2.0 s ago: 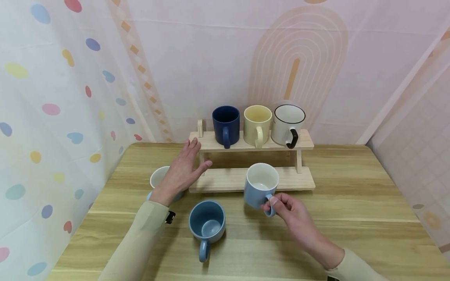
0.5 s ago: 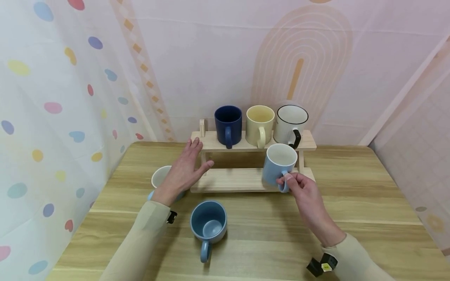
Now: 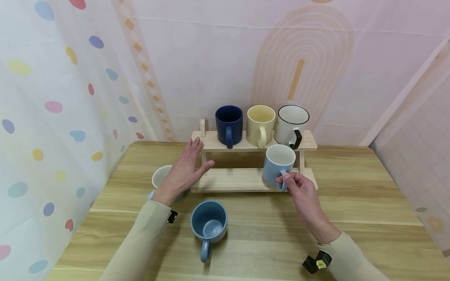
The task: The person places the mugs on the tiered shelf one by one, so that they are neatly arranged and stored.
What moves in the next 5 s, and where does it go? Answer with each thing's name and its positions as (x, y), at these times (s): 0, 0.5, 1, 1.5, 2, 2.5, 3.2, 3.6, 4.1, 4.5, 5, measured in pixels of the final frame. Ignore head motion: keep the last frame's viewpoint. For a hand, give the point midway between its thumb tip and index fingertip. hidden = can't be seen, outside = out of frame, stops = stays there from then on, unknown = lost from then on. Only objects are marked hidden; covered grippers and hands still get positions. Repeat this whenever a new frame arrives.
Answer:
right hand: (270, 175) (269, 177) (268, 178) (266, 179) (277, 180) (273, 188) (234, 224) (215, 241) (201, 248) (197, 252) (205, 241)

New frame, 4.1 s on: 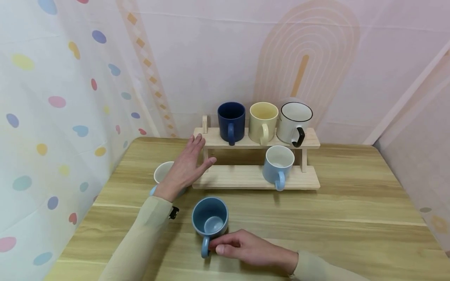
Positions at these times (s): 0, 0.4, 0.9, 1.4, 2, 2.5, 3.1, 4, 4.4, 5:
wide teal blue mug: (210, 219) (210, 219) (212, 215) (214, 212) (234, 190) (245, 170) (247, 164) stops
right hand: (202, 243) (198, 247) (206, 237) (216, 228) (230, 211) (235, 190) (234, 181) (233, 178) (236, 179) (273, 181)

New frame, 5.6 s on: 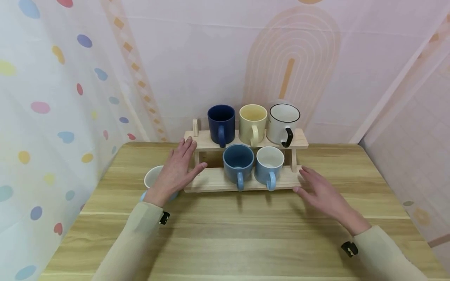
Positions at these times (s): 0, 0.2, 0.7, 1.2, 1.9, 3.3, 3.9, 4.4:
light blue mug with white inside: (157, 181) (157, 181) (157, 181) (157, 181) (157, 181) (160, 187) (162, 190) (156, 182)

